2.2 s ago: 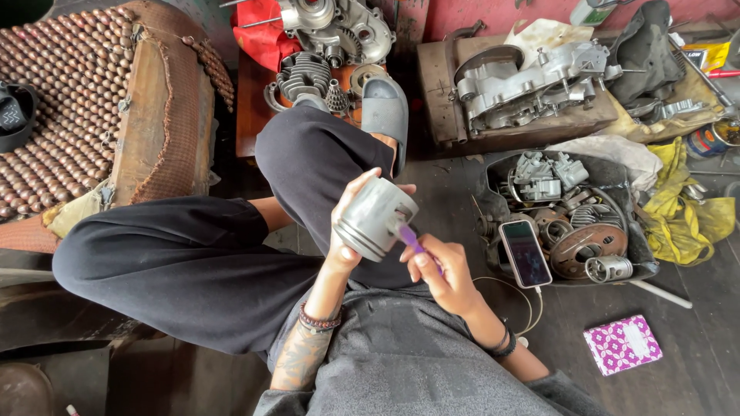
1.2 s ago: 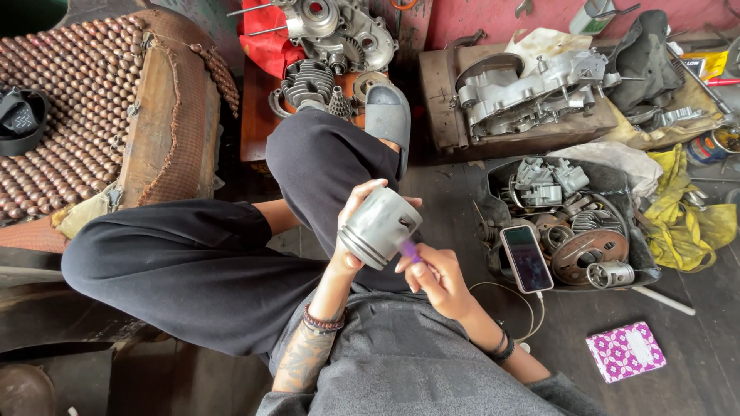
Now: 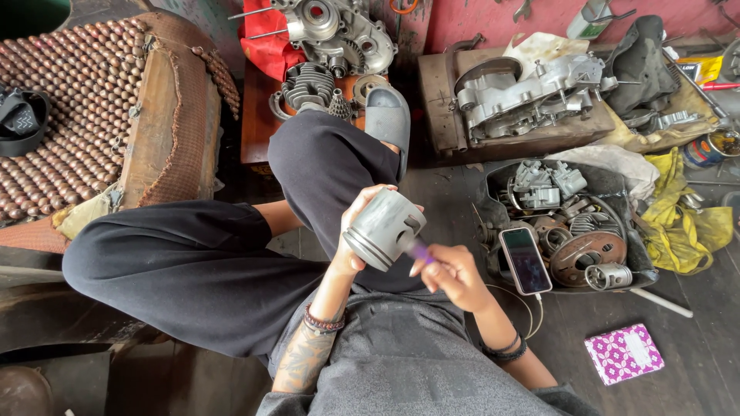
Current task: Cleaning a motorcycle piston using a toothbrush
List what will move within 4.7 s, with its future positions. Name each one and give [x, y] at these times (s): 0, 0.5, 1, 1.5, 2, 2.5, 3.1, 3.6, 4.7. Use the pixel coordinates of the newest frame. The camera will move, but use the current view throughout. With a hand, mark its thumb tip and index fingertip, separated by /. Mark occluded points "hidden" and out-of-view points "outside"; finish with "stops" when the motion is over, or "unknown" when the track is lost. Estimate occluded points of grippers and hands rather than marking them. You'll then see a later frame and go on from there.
silver motorcycle piston: [384, 229] [388, 231] [384, 229] [387, 230] [398, 236] [389, 233] [385, 231] stops
purple toothbrush: [428, 258] [448, 234] [423, 256] [434, 253] [437, 251] [428, 264] [422, 264] [413, 271] [420, 263]
left hand: [356, 275]/[397, 188] [363, 283]/[403, 188] [351, 270]/[400, 187] [355, 272]/[401, 183] [376, 286]/[411, 187] [355, 279]/[396, 183] [354, 273]/[400, 187] stops
right hand: [426, 266]/[413, 272] [449, 243]/[425, 257] [429, 267]/[410, 262] [440, 261]/[418, 270] [442, 260]/[418, 272] [433, 273]/[413, 285] [429, 274]/[410, 285] [418, 275]/[406, 288] [426, 268]/[412, 278]

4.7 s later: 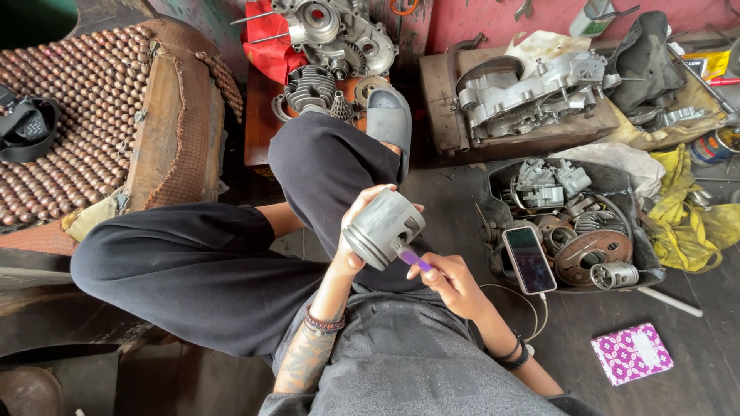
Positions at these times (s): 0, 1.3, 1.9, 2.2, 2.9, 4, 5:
left hand: [352, 273]/[396, 185] [361, 288]/[403, 191] [357, 287]/[405, 191] [359, 283]/[403, 193] [364, 285]/[404, 191] [350, 286]/[400, 198] [355, 283]/[403, 195]

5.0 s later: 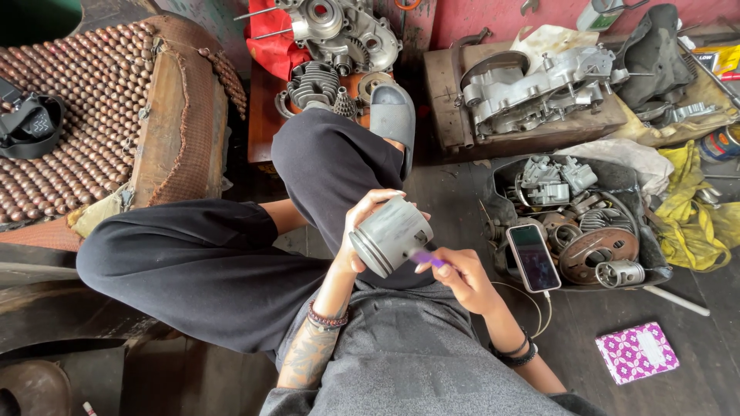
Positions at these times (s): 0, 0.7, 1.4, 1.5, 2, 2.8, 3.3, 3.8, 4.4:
silver motorcycle piston: [391, 237] [393, 238] [394, 238] [393, 240] [400, 244] [393, 226] [392, 226] [396, 233] [380, 222]
purple toothbrush: [434, 261] [438, 256] [436, 257] [432, 264] [426, 270] [429, 256] [429, 260] [447, 247] [439, 243]
left hand: [357, 280]/[406, 192] [360, 285]/[406, 194] [360, 285]/[406, 194] [359, 286]/[406, 197] [366, 290]/[409, 198] [363, 272]/[400, 184] [358, 270]/[401, 190] [366, 277]/[397, 193] [354, 264]/[383, 169]
right hand: [438, 266]/[426, 274] [441, 262]/[422, 268] [440, 262]/[422, 268] [435, 267]/[423, 278] [431, 274]/[420, 287] [433, 264]/[416, 268] [432, 263]/[418, 268] [451, 255]/[425, 257] [448, 257]/[439, 231]

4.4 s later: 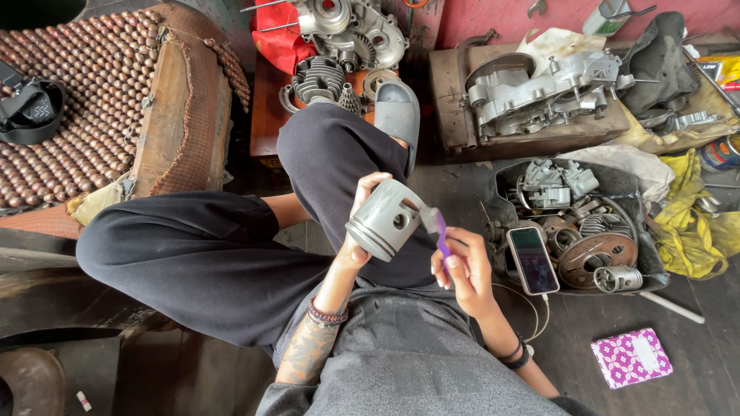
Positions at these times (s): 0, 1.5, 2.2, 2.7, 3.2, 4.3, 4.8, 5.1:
purple toothbrush: [443, 243] [432, 254] [440, 241] [426, 249] [441, 238] [436, 247] [437, 247] [429, 253]
right hand: [451, 257]/[443, 231] [442, 265]/[429, 241] [448, 260]/[439, 235] [434, 264]/[425, 243] [450, 253]/[440, 228] [443, 261]/[436, 238] [445, 260]/[436, 237] [437, 266]/[426, 247]

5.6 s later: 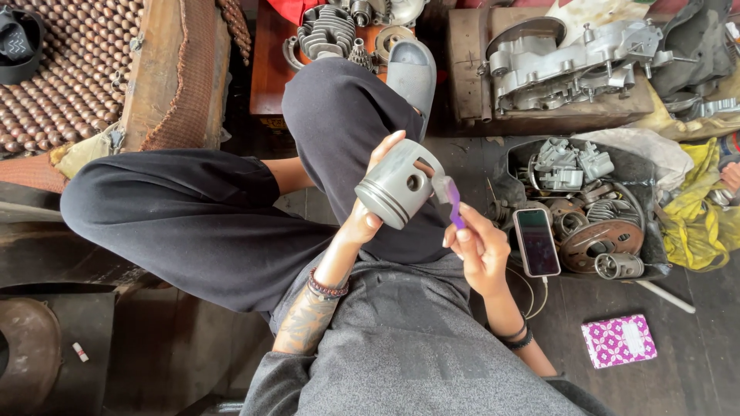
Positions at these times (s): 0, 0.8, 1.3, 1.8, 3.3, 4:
silver motorcycle piston: [399, 184] [398, 180] [407, 192] [416, 193] [424, 211] [421, 212]
purple toothbrush: [456, 213] [443, 233] [451, 241] [461, 243] [492, 218] [480, 232]
left hand: [367, 231]/[396, 129] [380, 235]/[397, 134] [391, 253]/[403, 135] [410, 247]/[405, 140] [420, 259]/[422, 163] [409, 265]/[422, 162]
right hand: [463, 233]/[456, 204] [449, 242]/[439, 222] [452, 249]/[444, 228] [473, 252]/[458, 236] [502, 225]/[492, 210] [488, 237]/[481, 226]

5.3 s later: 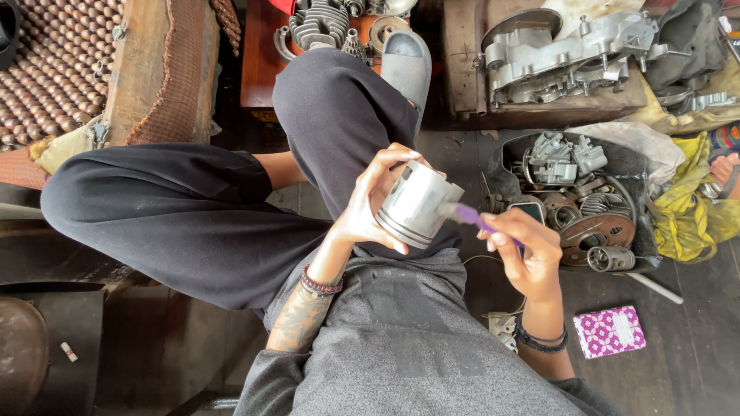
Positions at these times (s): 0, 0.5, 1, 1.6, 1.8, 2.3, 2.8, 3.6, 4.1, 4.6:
purple toothbrush: [481, 223] [488, 224] [465, 242] [472, 236] [467, 242] [479, 228] [489, 219] [490, 215] [483, 219] [481, 221]
right hand: [491, 229]/[482, 219] [491, 230]/[494, 219] [470, 245]/[470, 238] [477, 239]/[473, 231] [474, 244]/[471, 239] [486, 233]/[482, 224] [497, 228]/[490, 219] [497, 226]/[491, 215] [491, 228]/[483, 219] [491, 228]/[484, 220]

